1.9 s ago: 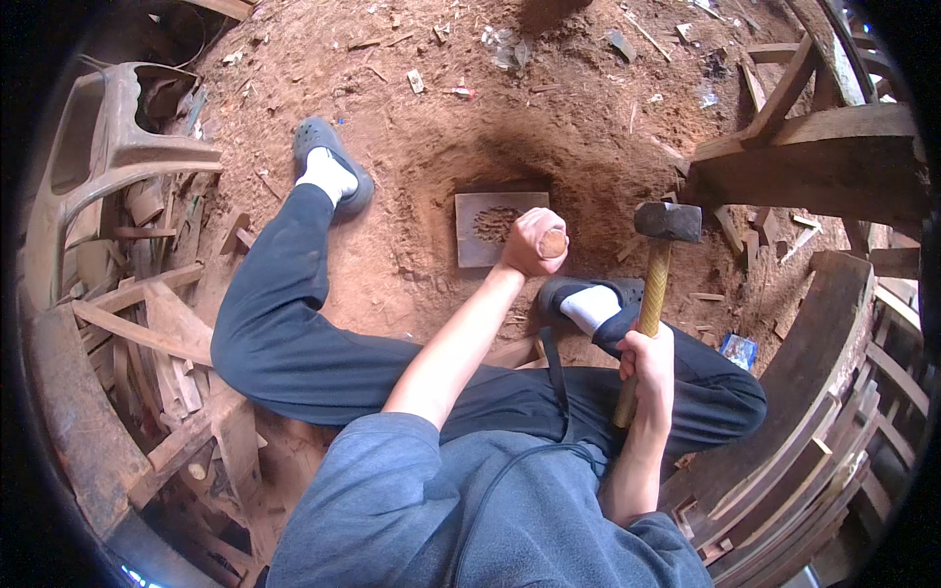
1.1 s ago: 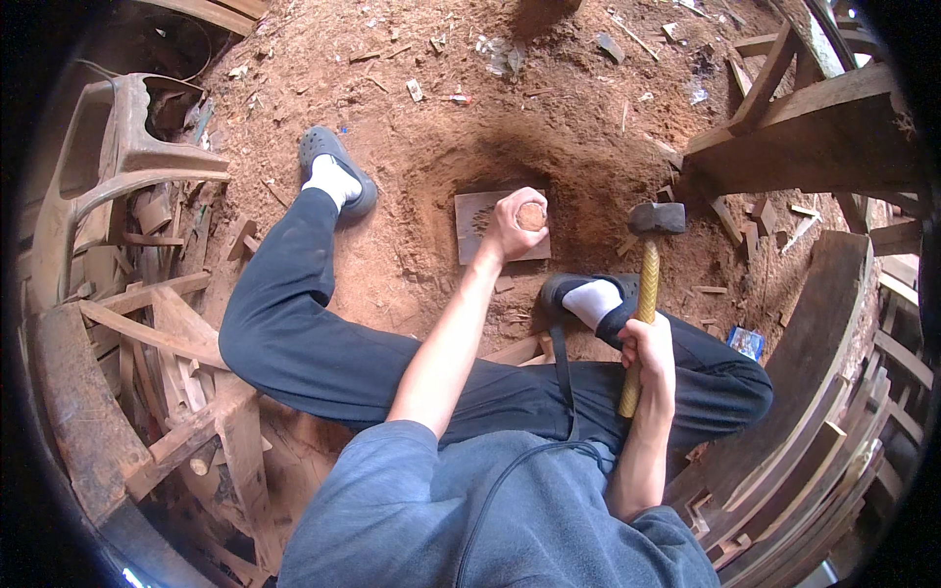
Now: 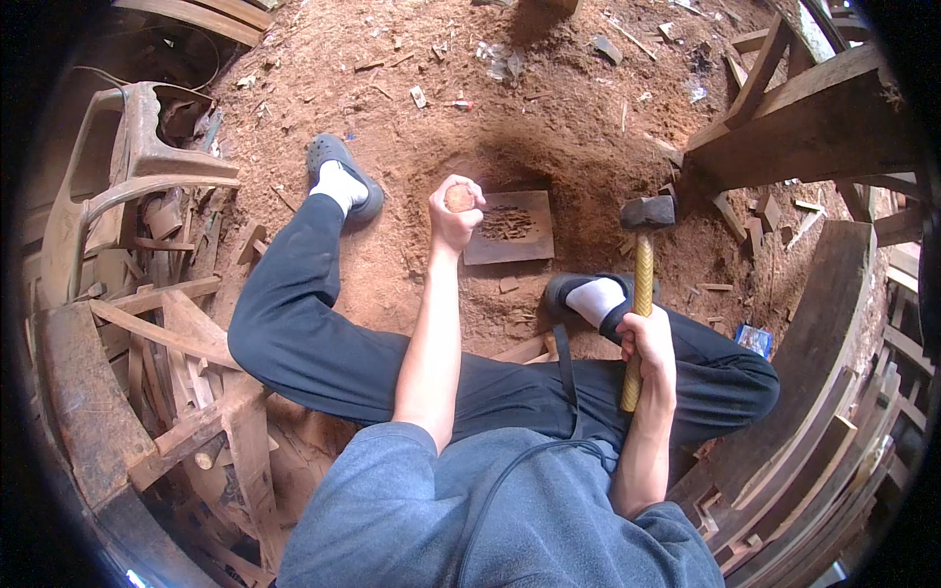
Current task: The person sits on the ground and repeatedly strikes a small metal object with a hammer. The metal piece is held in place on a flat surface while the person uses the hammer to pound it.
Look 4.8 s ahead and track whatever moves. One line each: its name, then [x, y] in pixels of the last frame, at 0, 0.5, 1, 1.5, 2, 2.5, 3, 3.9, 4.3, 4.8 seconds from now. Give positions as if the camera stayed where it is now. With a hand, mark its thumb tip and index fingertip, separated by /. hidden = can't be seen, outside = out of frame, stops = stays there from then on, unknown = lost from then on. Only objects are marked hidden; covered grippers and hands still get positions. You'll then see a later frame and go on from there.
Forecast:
sledgehammer with yellow handle: [644, 265] [641, 264] [557, 231] [522, 234] [510, 239] [796, 234] [689, 180] [799, 246] [572, 240] [547, 245]
chisel with round wooden handle: [460, 198] [457, 198] [490, 207] [491, 208] [473, 206] [487, 206] [497, 211] [503, 210] [511, 211] [501, 214]
left hand: [476, 208]/[473, 193] [474, 208]/[472, 193] [517, 215]/[498, 200] [518, 211]/[510, 198] [505, 209]/[501, 200] [505, 207]/[493, 198] [511, 211]/[500, 202] [520, 207]/[506, 202] stops
right hand: [626, 322]/[629, 323] [624, 324]/[626, 322] [563, 320]/[564, 298] [539, 309]/[547, 295] [515, 298]/[530, 292] [636, 285]/[672, 302] [619, 266]/[635, 260] [647, 282]/[678, 286] [566, 298]/[571, 290] [556, 308]/[560, 292]

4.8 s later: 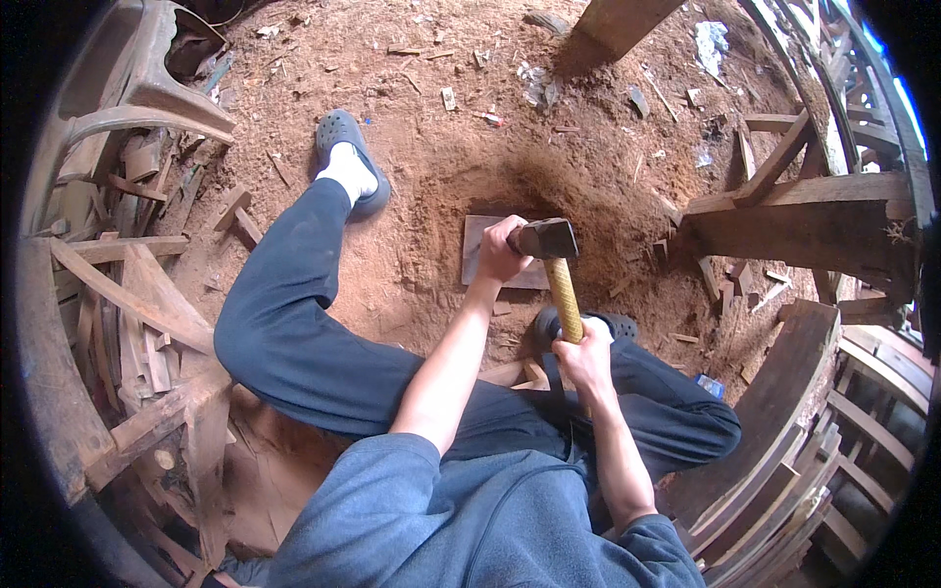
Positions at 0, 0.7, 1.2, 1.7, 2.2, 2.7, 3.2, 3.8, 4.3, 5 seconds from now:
sledgehammer with yellow handle: [559, 281] [550, 272] [543, 278] [543, 277] [543, 277] [537, 275] [541, 273] [727, 331] [801, 327] [564, 277]
chisel with round wooden handle: [518, 241] [501, 235] [500, 237] [499, 237] [499, 237] [496, 236] [501, 233] [516, 233] [517, 235] [524, 236]
left hand: [535, 241]/[527, 231] [527, 255]/[482, 196] [517, 243]/[513, 225] [516, 246]/[512, 227] [509, 252]/[508, 198] [517, 243]/[492, 184] [521, 231]/[517, 223] [532, 234]/[522, 226] [532, 236]/[522, 229] [542, 234]/[532, 225]
right hand: [558, 343]/[561, 327] [552, 337]/[555, 328] [547, 341]/[551, 329] [551, 341]/[552, 331] [550, 340]/[552, 329] [546, 337]/[552, 327] [538, 330]/[550, 322] [621, 319]/[636, 326] [698, 335]/[716, 346] [567, 321]/[572, 315]

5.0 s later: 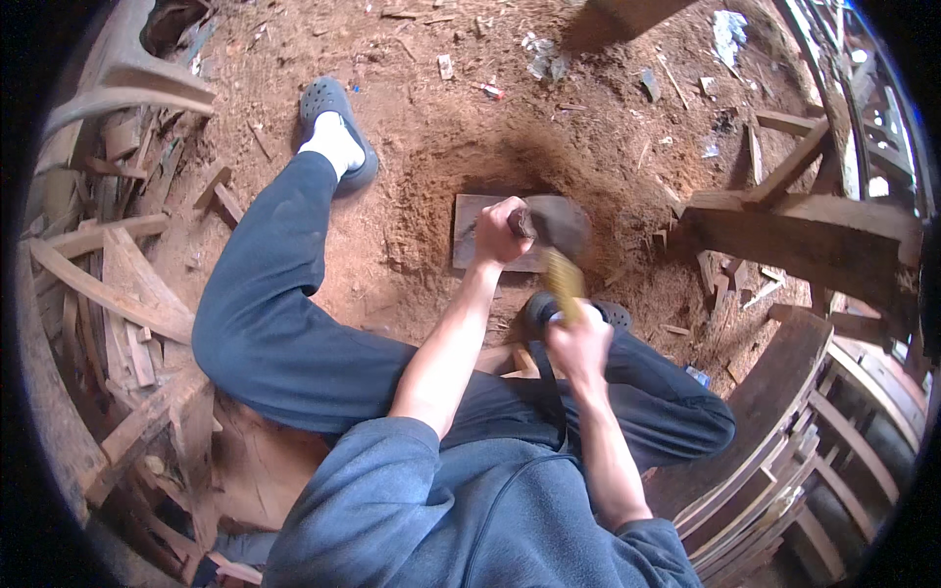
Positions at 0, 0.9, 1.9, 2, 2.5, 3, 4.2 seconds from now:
sledgehammer with yellow handle: [562, 270] [560, 270] [632, 284] [631, 287] [617, 284] [598, 285] [595, 290]
chisel with round wooden handle: [520, 222] [515, 222] [473, 187] [493, 197] [547, 225] [531, 228] [517, 230]
left hand: [540, 221]/[530, 211] [530, 229]/[524, 213] [494, 198]/[485, 188] [516, 206]/[510, 199] [546, 236]/[540, 215] [539, 226]/[520, 201] [514, 227]/[510, 191]
right hand: [562, 317]/[568, 310] [554, 332]/[558, 318] [602, 342]/[609, 340] [601, 342]/[608, 340] [592, 341]/[594, 336] [579, 342]/[580, 330] [574, 343]/[580, 336]

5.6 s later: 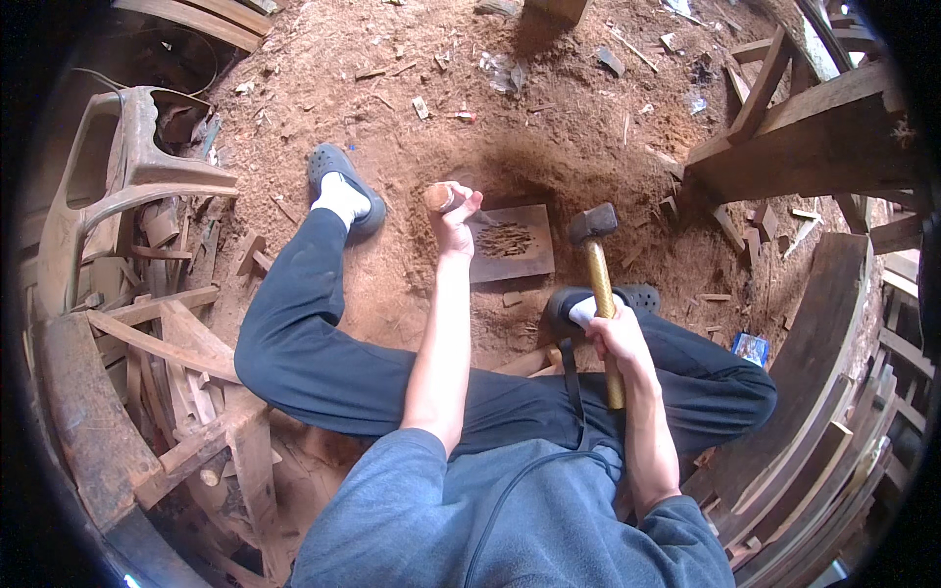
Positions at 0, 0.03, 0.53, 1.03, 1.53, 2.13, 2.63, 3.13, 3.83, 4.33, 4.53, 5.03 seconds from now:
sledgehammer with yellow handle: [598, 269] [598, 270] [598, 262] [558, 253] [568, 252] [564, 249] [568, 246] [559, 247] [566, 247] [707, 228] [811, 310] [838, 327]
chisel with round wooden handle: [445, 198] [447, 198] [519, 218] [518, 225] [526, 223] [523, 221] [522, 220] [519, 223] [524, 220] stops
left hand: [476, 193]/[458, 187] [479, 194]/[459, 187] [542, 234]/[528, 219] [542, 233]/[534, 209] [549, 235]/[540, 210] [547, 233]/[538, 207] [553, 240]/[527, 185] [540, 234]/[533, 205] [550, 236]/[543, 205] [545, 228]/[535, 214] stops
right hand: [592, 326]/[591, 315] [592, 327]/[591, 315] [593, 321]/[591, 310] [575, 318]/[576, 291] [572, 318]/[577, 297] [573, 316]/[579, 293] [581, 309]/[584, 287] [576, 307]/[579, 292] [556, 306]/[578, 293] [646, 306]/[662, 302] [658, 295]/[680, 303] [674, 291]/[691, 296]

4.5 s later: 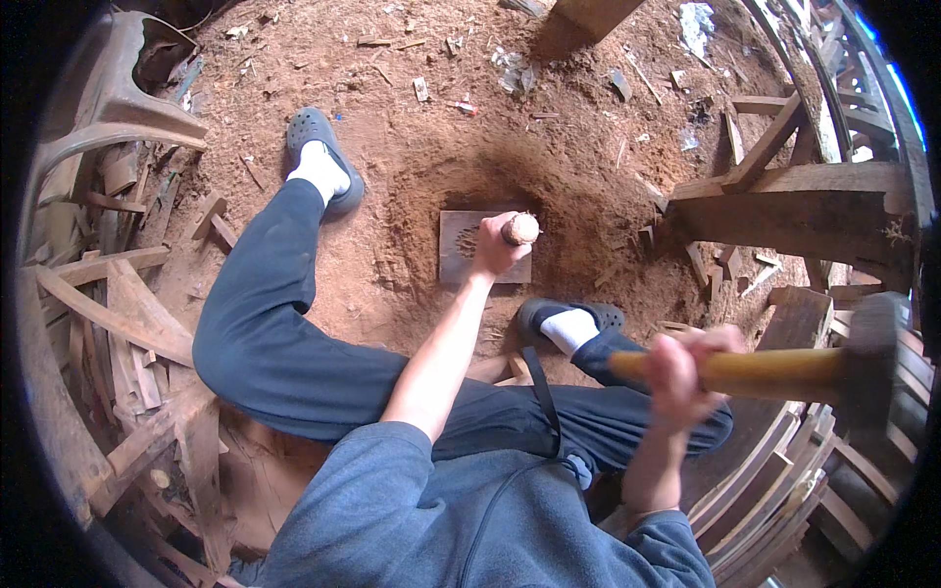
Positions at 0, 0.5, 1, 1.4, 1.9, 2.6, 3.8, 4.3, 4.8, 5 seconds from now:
sledgehammer with yellow handle: [788, 372] [808, 389] [789, 386] [831, 365] [698, 300] [649, 301] [619, 299] [575, 271] [620, 282] [607, 280]
chisel with round wooden handle: [519, 229] [519, 234] [521, 233] [522, 232] [520, 229] [542, 241] [533, 219] [531, 224] [540, 223] [529, 212]
left hand: [529, 243]/[524, 228] [530, 244]/[526, 231] [531, 243]/[523, 231] [529, 240]/[525, 231] [529, 241]/[526, 225] [555, 242]/[547, 232] [551, 236]/[538, 222] [548, 240]/[537, 227] [547, 237]/[542, 224] [538, 234]/[534, 224]
right hand: [657, 339]/[674, 349] [669, 336]/[684, 343] [661, 325]/[667, 327] [712, 335]/[722, 339] [636, 347]/[647, 346] [611, 353]/[623, 350] [567, 365]/[584, 364] [541, 343]/[554, 338] [575, 345]/[588, 343] [566, 340]/[579, 338]

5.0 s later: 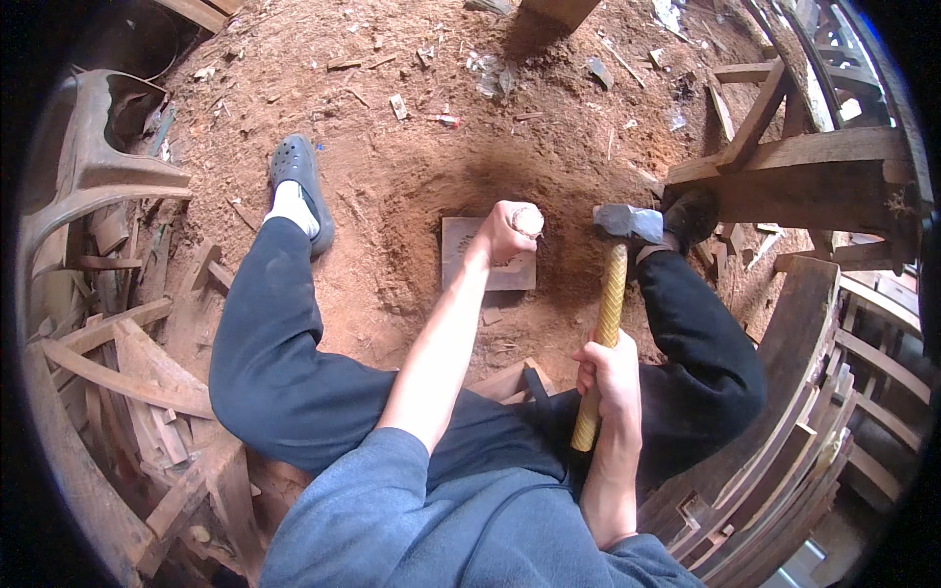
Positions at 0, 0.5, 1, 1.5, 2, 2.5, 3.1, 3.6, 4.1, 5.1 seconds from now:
sledgehammer with yellow handle: [613, 284] [598, 274] [602, 279] [606, 280] [600, 285] [601, 286] [605, 287] [606, 288] [608, 289] [553, 278]
chisel with round wooden handle: [526, 220] [528, 237] [529, 244] [531, 243] [522, 231] [491, 206] [494, 211] [494, 213] [498, 222] [513, 234]
left hand: [538, 242]/[533, 232] [533, 256]/[531, 249] [540, 246]/[536, 241] [541, 241]/[533, 234] [536, 245]/[528, 234] [521, 216]/[507, 207] [526, 218]/[513, 211] [524, 222]/[512, 214] [528, 230]/[515, 221] [530, 244]/[530, 223]
right hand: [580, 349]/[593, 346] [570, 342]/[582, 339] [575, 344]/[583, 338] [577, 344]/[585, 337] [571, 347]/[584, 344] [572, 350]/[582, 344] [576, 349]/[585, 344] [578, 349]/[587, 343] [579, 348]/[589, 343] [537, 334]/[554, 329]

